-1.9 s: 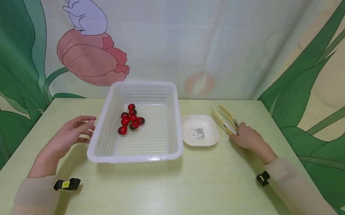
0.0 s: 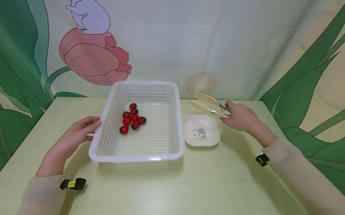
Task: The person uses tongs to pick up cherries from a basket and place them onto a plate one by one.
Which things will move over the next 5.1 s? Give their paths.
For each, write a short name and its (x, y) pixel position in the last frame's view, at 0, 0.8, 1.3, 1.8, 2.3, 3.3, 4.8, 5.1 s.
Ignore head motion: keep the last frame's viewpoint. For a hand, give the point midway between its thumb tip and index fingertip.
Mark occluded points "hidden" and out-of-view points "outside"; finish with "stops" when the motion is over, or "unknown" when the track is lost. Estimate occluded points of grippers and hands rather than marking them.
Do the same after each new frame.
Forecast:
yellow-tipped metal tongs: (217, 109) (211, 110) (205, 104) (196, 101) (186, 99) (174, 102) (159, 115) (160, 114)
right hand: (215, 114) (207, 115) (203, 111) (193, 108) (186, 105) (175, 107) (162, 117) (163, 116)

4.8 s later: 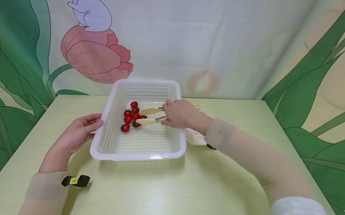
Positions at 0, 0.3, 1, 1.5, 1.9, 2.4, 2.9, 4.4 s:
yellow-tipped metal tongs: (160, 114) (161, 113) (160, 114) (160, 109) (164, 105) (175, 100) (189, 99) (217, 122)
dark red cherry: (144, 118) (144, 116) (143, 117) (140, 108) (141, 102) (150, 95) (164, 90) (196, 112)
right hand: (163, 116) (164, 115) (163, 116) (163, 111) (168, 109) (177, 105) (189, 105) (213, 124)

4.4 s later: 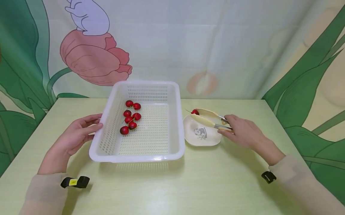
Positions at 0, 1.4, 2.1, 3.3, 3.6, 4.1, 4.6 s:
yellow-tipped metal tongs: (217, 122) (201, 104) (176, 105) (152, 111) (151, 113) stops
dark red cherry: (195, 113) (200, 129) stops
right hand: (212, 124) (197, 108) (178, 109) (157, 115) (157, 117) (154, 119) (153, 119)

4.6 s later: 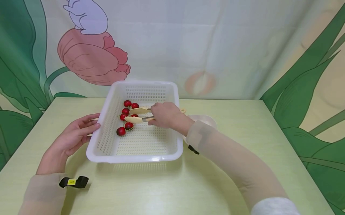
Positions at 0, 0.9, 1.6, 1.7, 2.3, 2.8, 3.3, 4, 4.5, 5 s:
yellow-tipped metal tongs: (147, 115) (147, 115) (148, 111) (149, 110) (155, 107) (162, 107) (165, 109) (185, 107) (200, 111) (208, 115)
red cherry: (134, 116) (133, 115) (131, 109) (132, 108) (137, 104) (142, 103) (146, 105) (164, 99) (180, 101) (189, 105)
red cherry: (129, 126) (129, 126) (125, 121) (126, 121) (133, 119) (132, 131) stops
right hand: (152, 119) (153, 118) (154, 115) (154, 115) (159, 111) (165, 111) (169, 112) (184, 111) (196, 114) (203, 119)

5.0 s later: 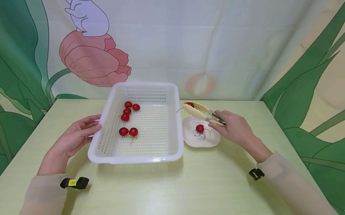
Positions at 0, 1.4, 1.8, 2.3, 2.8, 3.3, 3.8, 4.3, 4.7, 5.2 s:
yellow-tipped metal tongs: (209, 115) (218, 120) (218, 114) (213, 111) (210, 108) (201, 106) (188, 106) (179, 109) (173, 111) (162, 113)
red cherry: (189, 106) (203, 124) stops
right hand: (204, 119) (212, 121) (211, 116) (208, 113) (205, 111) (196, 108) (185, 110) (177, 111) (173, 114) (164, 115)

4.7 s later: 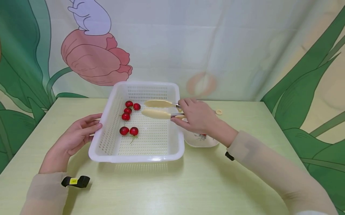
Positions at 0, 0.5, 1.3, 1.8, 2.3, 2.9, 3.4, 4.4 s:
yellow-tipped metal tongs: (174, 110) (163, 112) (156, 118) (153, 123) (151, 124) (151, 124) (153, 120) (161, 113)
red cherry: (134, 131) (134, 131) (134, 131) (134, 131) (134, 131) (134, 128) (134, 124) (138, 114)
right hand: (173, 113) (165, 115) (158, 119) (155, 122) (153, 123) (153, 123) (155, 120) (163, 116)

